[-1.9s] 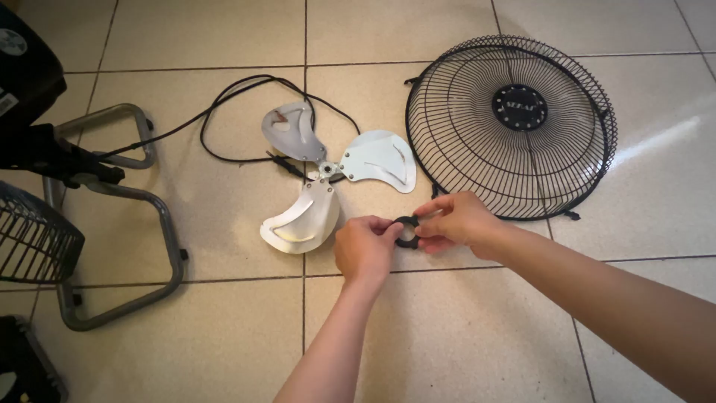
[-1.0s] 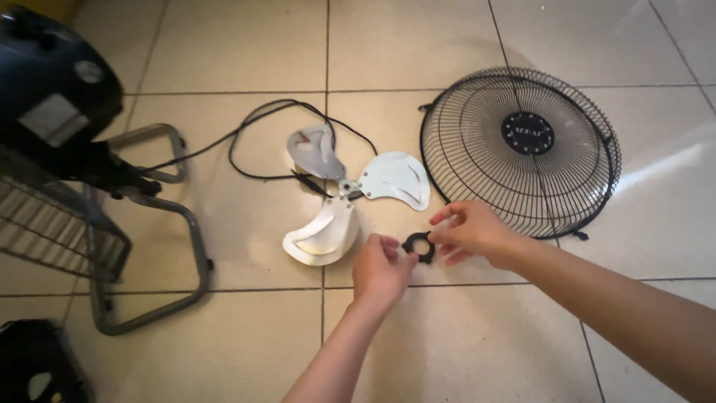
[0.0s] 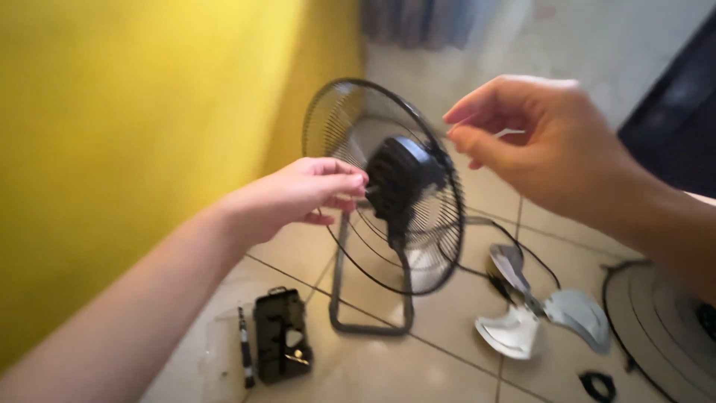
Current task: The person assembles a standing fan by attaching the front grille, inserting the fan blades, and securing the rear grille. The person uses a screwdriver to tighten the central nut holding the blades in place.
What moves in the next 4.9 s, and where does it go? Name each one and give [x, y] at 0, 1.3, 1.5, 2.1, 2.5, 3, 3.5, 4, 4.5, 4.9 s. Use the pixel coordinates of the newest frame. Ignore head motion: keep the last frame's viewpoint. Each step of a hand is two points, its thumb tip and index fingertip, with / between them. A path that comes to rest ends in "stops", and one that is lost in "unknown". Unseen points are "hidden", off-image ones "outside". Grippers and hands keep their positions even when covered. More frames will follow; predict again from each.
black wire rear grille with open hub: [380, 186] [396, 187] [396, 179] [404, 178] [403, 194] [391, 223] [466, 262] [700, 363] outside outside
left hand: [362, 181]/[365, 185] [390, 183]/[386, 187] [396, 180]/[391, 185] [404, 187]/[402, 185] [407, 189]/[402, 190] [392, 209]/[382, 211] [449, 263]/[451, 240] [661, 351]/[662, 301] outside/[650, 397] outside
right hand: [463, 141]/[456, 127] [444, 148]/[453, 93] [461, 141]/[449, 119] [473, 141]/[456, 118] [463, 153]/[444, 129] [453, 159]/[438, 141] [566, 180]/[550, 165] outside outside outside

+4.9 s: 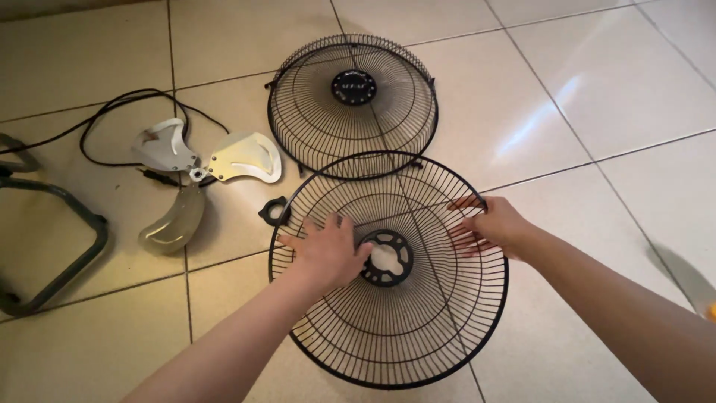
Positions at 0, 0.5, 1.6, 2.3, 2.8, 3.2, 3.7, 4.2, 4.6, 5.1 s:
black wire rear grille with open hub: [386, 260] [386, 258] [405, 234] stops
fan motor on tubular metal stand: [39, 218] [39, 218] [39, 218] outside outside outside outside outside outside outside
left hand: [369, 248]/[341, 221] [367, 256]/[345, 217] outside outside outside [15, 305]/[7, 280] [43, 301]/[24, 283] [38, 296]/[33, 281] [10, 296]/[8, 276] [39, 250]/[29, 225]
right hand: [463, 219]/[449, 210] [466, 222]/[467, 209] outside [13, 335]/[26, 301] [30, 334]/[23, 320] [56, 319]/[37, 308] [111, 292]/[88, 282] [116, 284]/[94, 275] [57, 271]/[28, 256] outside

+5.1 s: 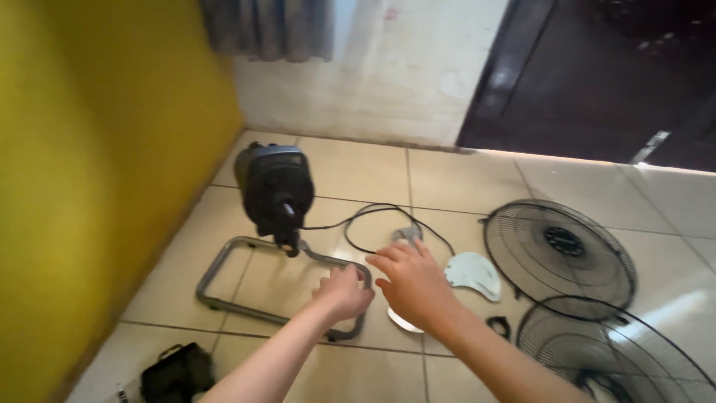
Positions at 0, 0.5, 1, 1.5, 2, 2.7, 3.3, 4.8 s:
black wire rear grille with open hub: [604, 367] [604, 367] [604, 367] [604, 367] [633, 395] [606, 391] [662, 318] [308, 209]
left hand: [372, 294]/[358, 275] [504, 292]/[478, 269] [597, 309]/[558, 279] [513, 313]/[489, 300] [497, 357]/[494, 366] [493, 375]/[494, 376] [486, 306]/[492, 311] [239, 262]/[249, 259]
right hand: [378, 285]/[369, 260] [546, 271]/[523, 236] [671, 289]/[651, 254] [619, 310]/[608, 290] [651, 360]/[656, 343] outside outside [388, 151]/[380, 126]

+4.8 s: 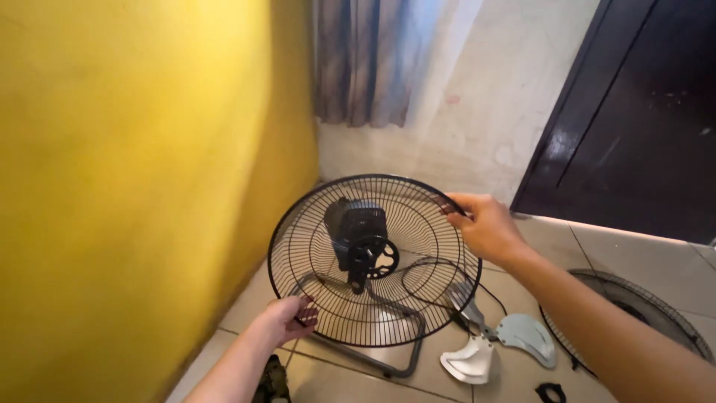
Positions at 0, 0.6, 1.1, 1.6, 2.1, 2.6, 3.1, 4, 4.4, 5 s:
black wire rear grille with open hub: [376, 259] [367, 255] [364, 248] [367, 250] [364, 248] [366, 246] [361, 255] stops
left hand: [305, 302]/[314, 301] [294, 292]/[304, 297] [281, 272]/[286, 279] [286, 270]/[293, 268] [301, 300]/[302, 303] [302, 246]/[275, 213] [310, 228]/[298, 198] [358, 225]/[344, 175] [440, 261]/[449, 213] [511, 377]/[506, 328]
right hand: [447, 216]/[441, 196] [438, 213]/[434, 201] [441, 216]/[436, 204] [446, 225]/[441, 208] [426, 191]/[415, 175] [420, 187]/[410, 170] [429, 195]/[423, 172] [459, 210]/[452, 180] [519, 286]/[510, 276] outside/[519, 375]

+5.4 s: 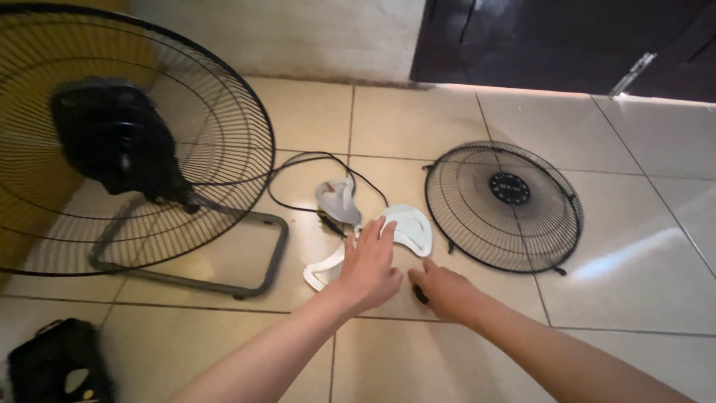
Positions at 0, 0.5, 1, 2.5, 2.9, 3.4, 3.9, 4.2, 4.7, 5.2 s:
black plastic ring nut: [421, 293] [304, 119] [6, 175] outside outside outside [81, 132] [34, 131] [121, 136] [131, 138]
black wire rear grille with open hub: [123, 143] [123, 143] [123, 143] [120, 122] [122, 110] [123, 117] [140, 113] [145, 113] [147, 118] [152, 120]
left hand: [392, 272]/[388, 223] [287, 155]/[293, 115] outside outside outside outside [3, 38]/outside outside outside outside/[16, 1]
right hand: [428, 302]/[415, 281] [336, 146]/[353, 109] [174, 177]/[204, 142] [140, 132]/[187, 113] [144, 136]/[167, 127] [143, 160]/[131, 140] [185, 110]/[202, 135] [130, 128]/[184, 127] [209, 126]/[187, 152] [207, 144]/[187, 135]

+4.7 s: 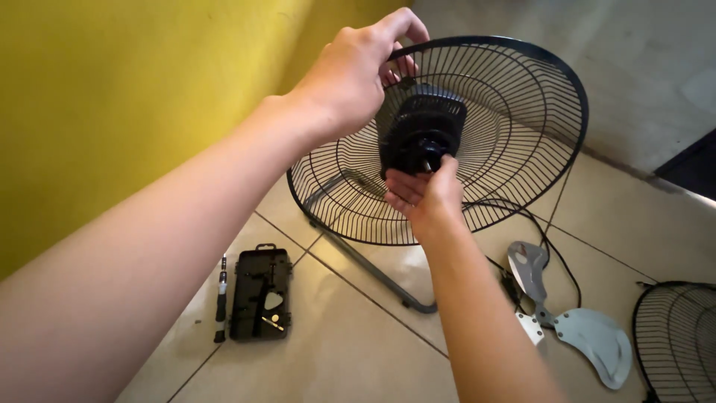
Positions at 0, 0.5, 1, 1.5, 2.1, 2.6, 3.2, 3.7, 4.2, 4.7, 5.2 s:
black wire rear grille with open hub: [432, 142] [429, 143] [429, 147] [430, 146] [440, 142] [437, 140] [434, 143] [430, 144] [439, 151] [445, 143] [451, 133]
left hand: [383, 66]/[420, 42] [377, 66]/[415, 42] [381, 61]/[420, 37] [386, 67]/[425, 36] [400, 64]/[435, 34] [385, 60]/[431, 30] [386, 66]/[425, 34] [391, 69]/[422, 40] [385, 82]/[421, 52] [381, 79]/[420, 46] [387, 73]/[428, 38]
right hand: [446, 158]/[414, 170] [434, 171]/[420, 157] [426, 159]/[456, 157] [404, 163]/[445, 149] [455, 145]/[417, 178] [404, 143]/[445, 148] [389, 157]/[446, 144] [398, 154]/[450, 144] [398, 168]/[446, 149] [401, 166]/[443, 141] [411, 159]/[442, 129]

